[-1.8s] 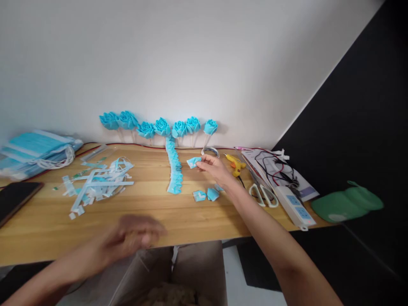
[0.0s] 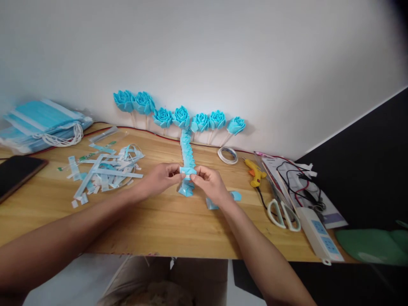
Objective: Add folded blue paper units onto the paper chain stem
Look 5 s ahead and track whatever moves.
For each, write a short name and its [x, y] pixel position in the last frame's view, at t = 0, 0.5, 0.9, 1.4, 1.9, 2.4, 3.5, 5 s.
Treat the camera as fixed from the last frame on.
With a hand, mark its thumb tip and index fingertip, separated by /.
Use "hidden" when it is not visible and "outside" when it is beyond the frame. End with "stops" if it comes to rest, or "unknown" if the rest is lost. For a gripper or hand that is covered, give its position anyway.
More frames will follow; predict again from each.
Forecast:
folded blue paper unit: [187, 172] [186, 170] [189, 168] [188, 171] [187, 173] [187, 173] [192, 163] [190, 167]
left hand: [187, 175]/[179, 181] [185, 174]/[178, 178] [183, 169]/[180, 173] [184, 174]/[185, 177] [182, 175]/[184, 178] [182, 175]/[184, 179] [110, 157]/[106, 166] [184, 164]/[182, 171]
right hand: [190, 176]/[194, 181] [191, 176]/[192, 180] [193, 171]/[195, 176] [191, 175]/[191, 180] [190, 177]/[190, 182] [190, 177]/[190, 182] [197, 168]/[197, 173] [194, 172]/[194, 177]

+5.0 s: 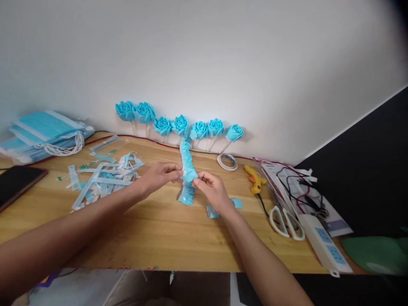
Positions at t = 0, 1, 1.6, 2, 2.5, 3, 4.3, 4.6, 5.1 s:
folded blue paper unit: [189, 175] [185, 189] [185, 187] [186, 186] [184, 186] [184, 186] [186, 187] [186, 188] [187, 185]
left hand: [184, 172]/[181, 179] [185, 184]/[180, 189] [183, 183]/[178, 188] [184, 184]/[180, 188] [181, 183]/[180, 187] [182, 185]/[184, 189] [183, 184]/[181, 189] [183, 181]/[181, 187] [184, 182]/[183, 184]
right hand: [194, 180]/[194, 185] [187, 188]/[188, 190] [188, 185]/[189, 189] [190, 183]/[190, 187] [187, 184]/[187, 184] [188, 185]/[187, 188] stops

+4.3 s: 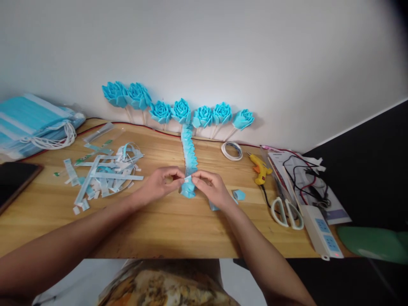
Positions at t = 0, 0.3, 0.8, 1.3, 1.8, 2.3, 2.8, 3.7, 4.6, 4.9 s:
folded blue paper unit: [188, 184] [188, 185] [189, 181] [187, 181] [190, 171] [196, 165] [199, 152] [202, 141] [202, 140] [203, 138]
left hand: [185, 180]/[183, 185] [184, 178]/[182, 183] [186, 178]/[185, 180] [183, 178]/[184, 179] [188, 167]/[185, 170] [195, 161]/[193, 161] [203, 149]/[195, 151] unknown
right hand: [191, 180]/[189, 183] [191, 182]/[192, 186] [191, 179]/[191, 183] [190, 180]/[188, 182] [192, 169]/[193, 173] [201, 163]/[199, 166] [203, 149]/[205, 156] [211, 138]/[210, 141] [210, 136]/[204, 134] [211, 135]/[209, 140]

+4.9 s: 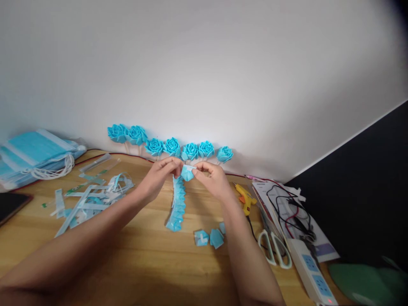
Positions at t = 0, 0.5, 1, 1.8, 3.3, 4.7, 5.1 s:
folded blue paper unit: [187, 173] [186, 173] [186, 173] [187, 173] [184, 169] [185, 171] [86, 155]
left hand: [181, 162]/[179, 172] [184, 169]/[185, 173] [185, 170]/[184, 172] [184, 170]/[185, 174] [181, 166]/[180, 171] [181, 167]/[180, 171] [78, 155]/[75, 163]
right hand: [193, 170]/[193, 174] [190, 170]/[189, 173] [191, 172]/[187, 173] [191, 173]/[188, 174] [197, 167]/[193, 164] [195, 169]/[189, 172] [142, 182]/[139, 187]

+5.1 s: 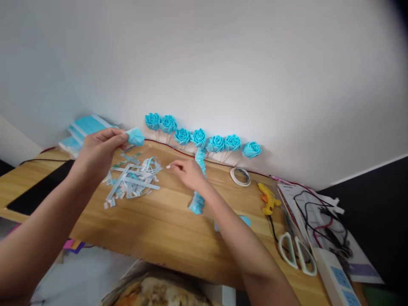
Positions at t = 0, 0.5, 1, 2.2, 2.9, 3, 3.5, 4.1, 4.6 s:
folded blue paper unit: [135, 137] [146, 159] [159, 164] [246, 219] [238, 216] [236, 216] [220, 224] [203, 240] [202, 243]
clear plastic strip with green print: hidden hidden hidden hidden [101, 192] [109, 186] stops
left hand: [130, 136]/[128, 142] [139, 158]/[136, 166] [154, 163]/[149, 172] [132, 165]/[140, 168] [121, 170]/[127, 170] [128, 167]/[134, 167] [180, 194]/[182, 197] [186, 200]/[185, 204] [192, 199]/[188, 202]
right hand: [173, 167]/[169, 171] [160, 168]/[151, 167] [165, 164]/[165, 165] [251, 221]/[249, 220] [243, 218]/[241, 217] [241, 217]/[238, 217] [230, 222]/[226, 226] [210, 236]/[208, 240] [210, 239]/[208, 243]

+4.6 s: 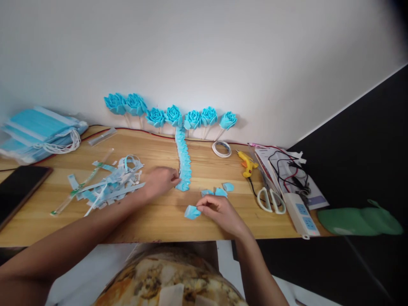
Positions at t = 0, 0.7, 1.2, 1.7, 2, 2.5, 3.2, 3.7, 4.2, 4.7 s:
folded blue paper unit: [192, 212] [186, 198] [183, 185] [183, 184] [184, 184] [184, 183] [184, 184] [184, 187] [182, 190] [190, 199]
left hand: [178, 178]/[175, 182] [180, 171]/[178, 173] [179, 173]/[177, 175] [179, 175]/[177, 176] [179, 175]/[176, 176] [181, 171]/[178, 174] [180, 177]/[181, 170] [181, 171]/[181, 167] stops
right hand: [198, 207]/[197, 211] [193, 194]/[192, 198] [187, 182]/[185, 186] [188, 182]/[186, 185] [187, 181]/[187, 184] [188, 180]/[187, 182] [188, 182]/[188, 177] [189, 184]/[187, 179] [186, 188]/[183, 180] [197, 186]/[193, 189]

